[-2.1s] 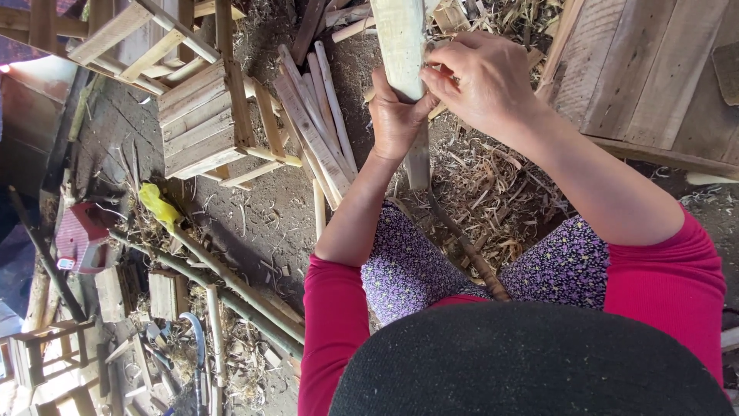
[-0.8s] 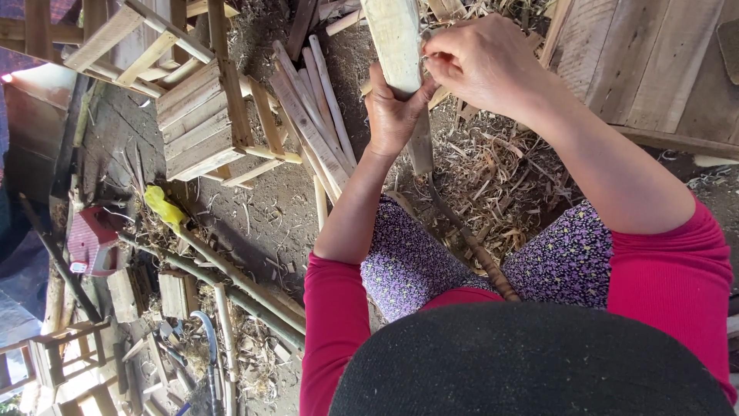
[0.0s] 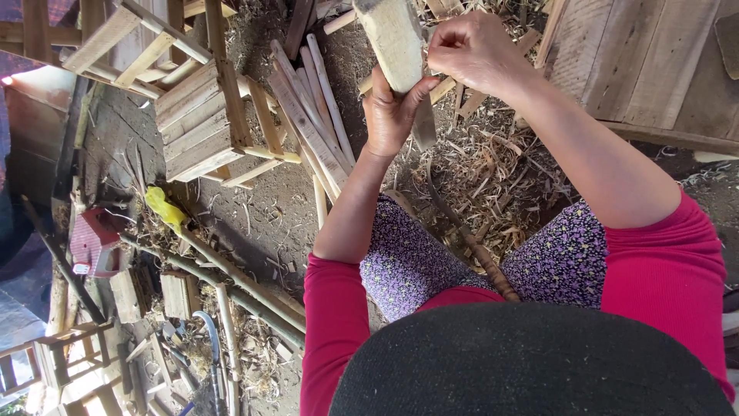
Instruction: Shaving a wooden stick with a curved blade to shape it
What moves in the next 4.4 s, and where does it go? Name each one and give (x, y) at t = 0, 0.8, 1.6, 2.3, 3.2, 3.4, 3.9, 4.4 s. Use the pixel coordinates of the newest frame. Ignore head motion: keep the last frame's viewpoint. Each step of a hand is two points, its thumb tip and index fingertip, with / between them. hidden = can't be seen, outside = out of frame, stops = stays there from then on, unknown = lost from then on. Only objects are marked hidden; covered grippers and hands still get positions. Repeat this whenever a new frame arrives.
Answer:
flat pale wooden stick: (404, 69) hidden (388, 110) (385, 113) (381, 114) (378, 114) (377, 118) (384, 119)
curved blade with long wooden handle: (460, 228) (461, 223) (461, 201) (422, 195) (428, 192) (426, 200) stops
left hand: (432, 86)/(405, 66) (369, 92)/(367, 108) (303, 93)/(315, 77) (308, 115)/(294, 90) (314, 114)/(307, 90) (315, 114)/(303, 89) (313, 114)/(299, 90) (323, 114)/(297, 91)
right hand: (432, 61)/(434, 64) (449, 167)/(452, 152) (436, 191)/(440, 190) (401, 199)/(410, 189) (405, 189)/(412, 181) (407, 204)/(418, 195) (407, 189)/(414, 183) (410, 196)/(416, 190)

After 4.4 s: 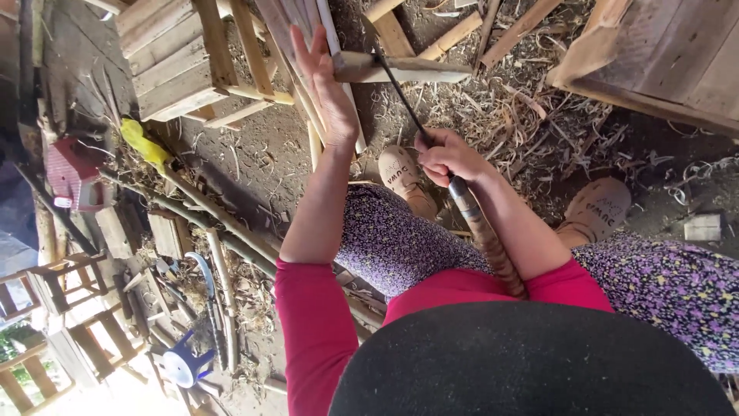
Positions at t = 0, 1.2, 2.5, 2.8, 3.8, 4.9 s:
flat pale wooden stick: (401, 69) (411, 64) (398, 61) (397, 60) (412, 81) (408, 79)
curved blade with long wooden handle: (447, 170) (446, 187) (442, 173) (445, 167) (438, 177) (448, 172)
left hand: (326, 61)/(294, 28) (323, 51)/(304, 20) (321, 64)/(324, 27) (321, 63)/(323, 27) (327, 59)/(331, 33) (320, 57)/(330, 31)
right hand: (424, 163)/(432, 157) (424, 194)/(431, 183) (412, 168)/(404, 159) (407, 151)/(417, 150) (406, 174)/(413, 168) (416, 158)/(422, 148)

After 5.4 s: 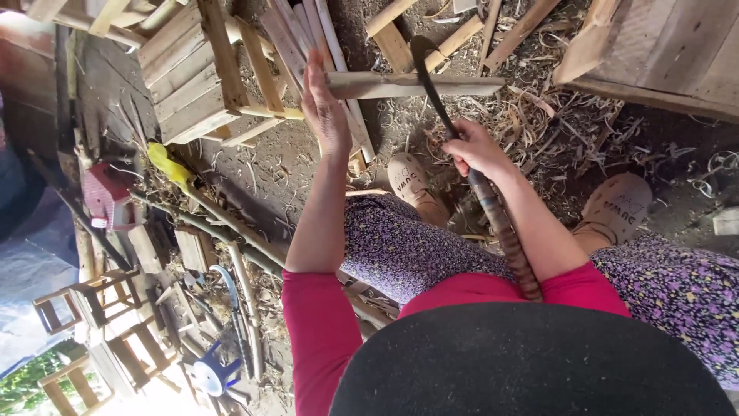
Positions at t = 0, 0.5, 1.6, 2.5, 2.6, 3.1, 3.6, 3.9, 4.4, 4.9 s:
flat pale wooden stick: (410, 86) (388, 89) (388, 93) (395, 79) (396, 79) (406, 78) (406, 75) (404, 79) stops
curved blade with long wooden handle: (469, 164) (442, 177) (442, 178) (445, 172) (444, 173) (443, 180) (450, 184) (448, 179) (443, 182) (451, 178)
left hand: (314, 72)/(316, 47) (309, 73)/(299, 49) (318, 89)/(321, 50) (328, 73)/(334, 61) (324, 75)/(333, 85) (334, 66)/(337, 80) (331, 66)/(342, 77) (344, 71)/(348, 79) (346, 69)/(350, 76) (352, 72)/(351, 78)
right hand: (446, 149)/(449, 143) (414, 164)/(420, 157) (414, 163)/(420, 158) (419, 159)/(422, 152) (418, 159)/(422, 152) (419, 176)/(418, 160) (421, 181)/(428, 169) (427, 172)/(429, 158) (418, 179)/(420, 161) (423, 163)/(416, 157)

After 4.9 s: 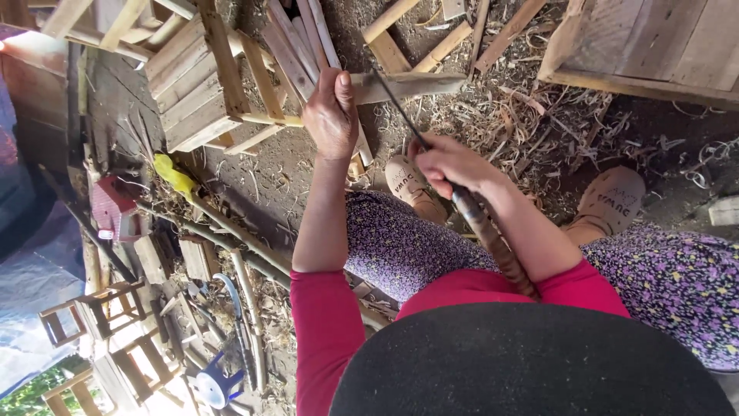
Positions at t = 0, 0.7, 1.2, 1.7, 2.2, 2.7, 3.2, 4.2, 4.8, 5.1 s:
flat pale wooden stick: (398, 86) (395, 86) (391, 84) (390, 83) (393, 83) (391, 86) (383, 86) (383, 88) (385, 88) (378, 87)
curved blade with long wooden handle: (448, 179) (461, 170) (449, 173) (446, 170) (449, 171) (443, 183) (443, 176) (441, 179) (439, 182) (441, 174)
left hand: (344, 79)/(345, 85) (334, 78)/(342, 82) (344, 76)/(339, 78) (346, 79)/(339, 80) (336, 74)/(340, 80) (337, 70)/(327, 78) (324, 72)/(329, 83) (322, 68)/(330, 86) (319, 80)/(315, 79) (323, 75)/(323, 81)
right hand: (420, 166)/(413, 160) (432, 159)/(435, 157) (423, 167)/(419, 158) (420, 163)/(420, 159) (420, 165)/(421, 161) (413, 181)/(414, 174) (416, 168)/(419, 164) (412, 172)/(414, 167) (410, 178)/(410, 171) (418, 166)/(415, 158)

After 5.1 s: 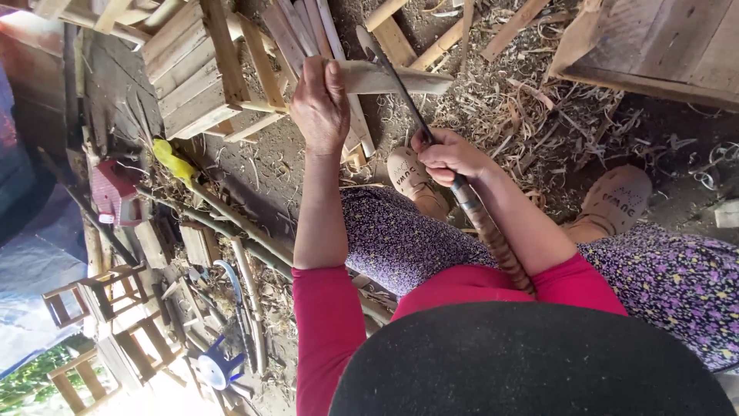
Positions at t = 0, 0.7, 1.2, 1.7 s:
flat pale wooden stick: (386, 79) (390, 84) (399, 79) (405, 76)
right hand: (424, 161)/(422, 153) (413, 180)/(415, 169) (422, 167)/(422, 164) (424, 167)/(424, 160)

